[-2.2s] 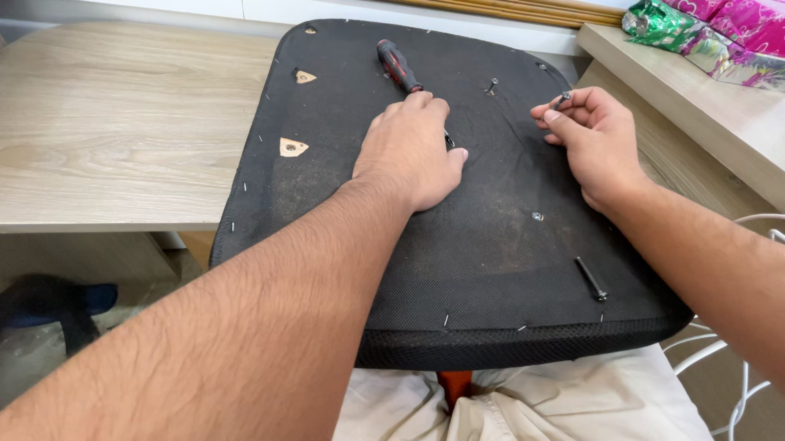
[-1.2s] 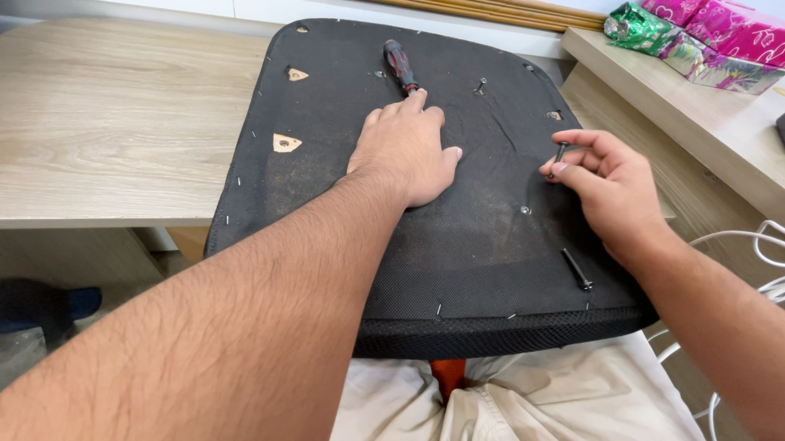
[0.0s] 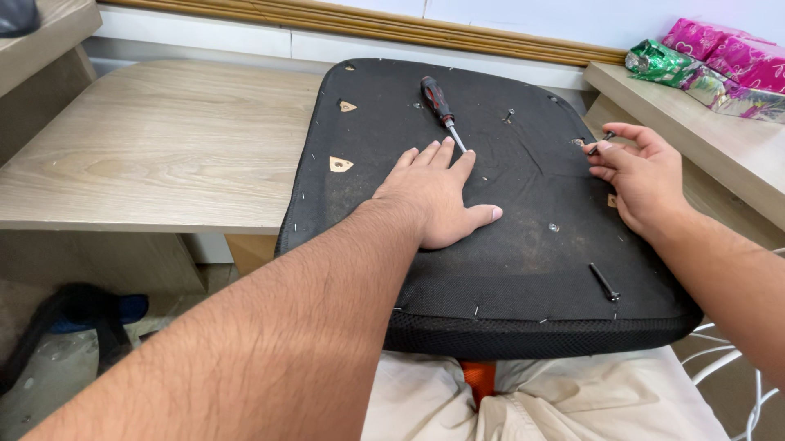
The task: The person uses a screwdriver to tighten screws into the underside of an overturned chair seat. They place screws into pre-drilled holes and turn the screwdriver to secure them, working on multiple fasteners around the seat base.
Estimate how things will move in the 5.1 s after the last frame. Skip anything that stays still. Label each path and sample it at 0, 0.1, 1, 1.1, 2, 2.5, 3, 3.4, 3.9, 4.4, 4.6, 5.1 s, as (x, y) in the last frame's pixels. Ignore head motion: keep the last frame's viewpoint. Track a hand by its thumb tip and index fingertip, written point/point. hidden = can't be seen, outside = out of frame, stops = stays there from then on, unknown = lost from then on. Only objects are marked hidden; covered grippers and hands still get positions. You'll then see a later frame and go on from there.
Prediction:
black chair seat: (481, 208) (481, 208) (481, 208) (481, 208) (481, 208) (481, 208) (481, 208) (481, 208) (478, 219) (477, 234) stops
long dark screw: (604, 141) (629, 142) (619, 188) (621, 192) hidden hidden hidden hidden hidden hidden hidden hidden
left hand: (495, 208)/(467, 153) (494, 209)/(468, 153) (492, 208)/(466, 158) (492, 209)/(466, 158) (489, 199)/(463, 156) (487, 198)/(462, 157) (488, 199)/(462, 154) (466, 189)/(440, 146) (355, 151)/(305, 148) (334, 145)/(308, 168) (340, 137)/(304, 137) (456, 172)/(417, 133)
right hand: (605, 144)/(607, 128) (630, 145)/(634, 128) (615, 197)/(623, 189) (616, 198)/(624, 190) (610, 198)/(617, 188) (610, 196)/(613, 188) (610, 192)/(612, 191) (610, 194)/(614, 194) (607, 195)/(614, 193) (612, 203)/(613, 198) (608, 204)/(612, 198) (620, 208)/(615, 199)

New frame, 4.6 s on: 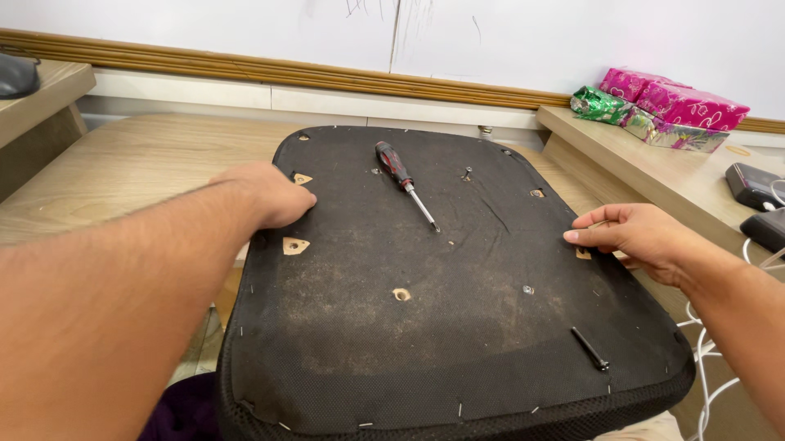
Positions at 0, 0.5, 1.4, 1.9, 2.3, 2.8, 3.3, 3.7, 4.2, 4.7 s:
left hand: (312, 193)/(278, 194) (424, 220)/(386, 184) stops

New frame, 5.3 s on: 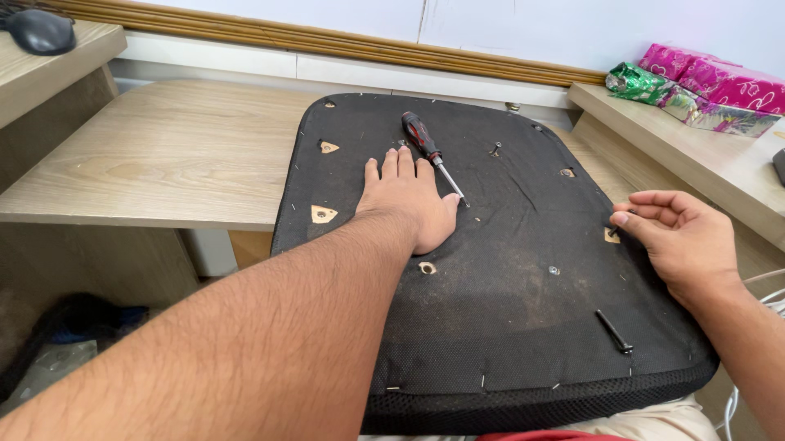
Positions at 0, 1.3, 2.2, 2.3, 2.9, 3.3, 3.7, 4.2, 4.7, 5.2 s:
long dark screw: (614, 228) (616, 228) (617, 228) (622, 221) (559, 181) (576, 170) (575, 168) (572, 169) (565, 168) (544, 173)
right hand: (622, 217)/(631, 200) (621, 212)/(626, 214) (623, 213)/(624, 210) (633, 207)/(634, 201) (577, 179)/(574, 171) (596, 156)/(599, 153) (590, 164)/(591, 158) (586, 168)/(588, 160) (569, 174)/(569, 164) (552, 152)/(558, 151)

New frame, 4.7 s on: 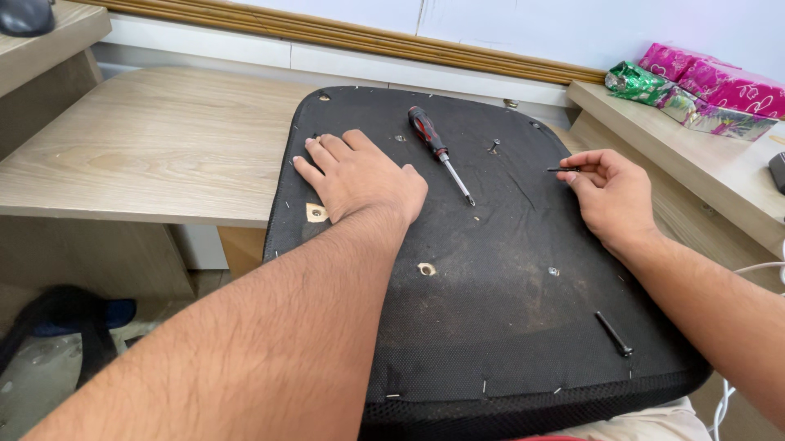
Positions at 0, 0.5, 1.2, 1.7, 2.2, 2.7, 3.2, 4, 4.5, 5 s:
long dark screw: (563, 169) (543, 173) (457, 133) (362, 129) hidden hidden hidden (316, 115) (320, 116) (325, 118)
left hand: (405, 170)/(340, 137) (404, 166)/(366, 135) (454, 143)/(453, 123) (364, 134)/(359, 125) (355, 129)/(347, 121) (366, 134)/(357, 127) (360, 131)/(352, 122) (321, 120)/(314, 112) (307, 120)/(300, 122) (327, 123)/(325, 115)
right hand: (567, 175)/(567, 165) (551, 152)/(557, 151) (477, 134)/(467, 131) (486, 165)/(481, 158) (484, 172)/(480, 164) (482, 171)/(478, 165) (451, 183)/(472, 167) (470, 175)/(473, 166) (472, 177)/(475, 170) (473, 179)/(477, 174)

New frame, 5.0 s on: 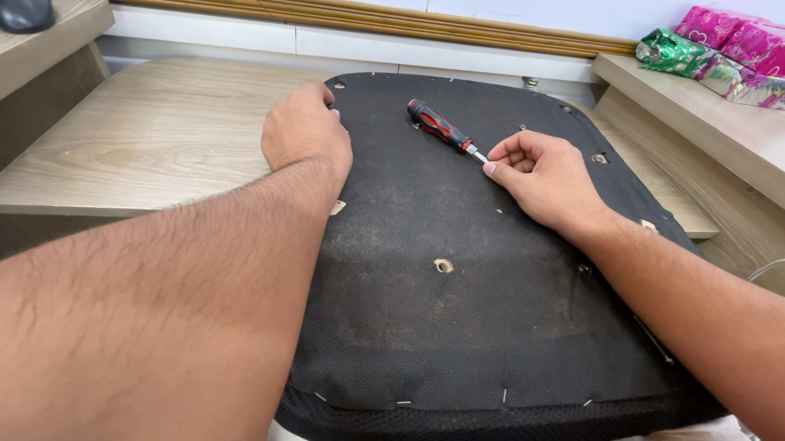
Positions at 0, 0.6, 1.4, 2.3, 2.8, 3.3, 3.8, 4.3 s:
red and black screwdriver: (462, 143) (458, 148) (440, 147) (447, 157) (463, 156) (482, 145) (480, 150) (478, 153)
left hand: (334, 113)/(331, 105) (336, 122)/(338, 103) (340, 128)/(323, 124) (342, 128)/(322, 125) (346, 124)/(324, 122) (344, 125)/(332, 123) (343, 126)/(321, 121) (344, 122)/(324, 122)
right hand: (488, 168)/(493, 163) (487, 171)/(490, 164) (492, 168)/(494, 162) (480, 165)/(487, 169) (492, 168)/(489, 169) (513, 156)/(512, 156) stops

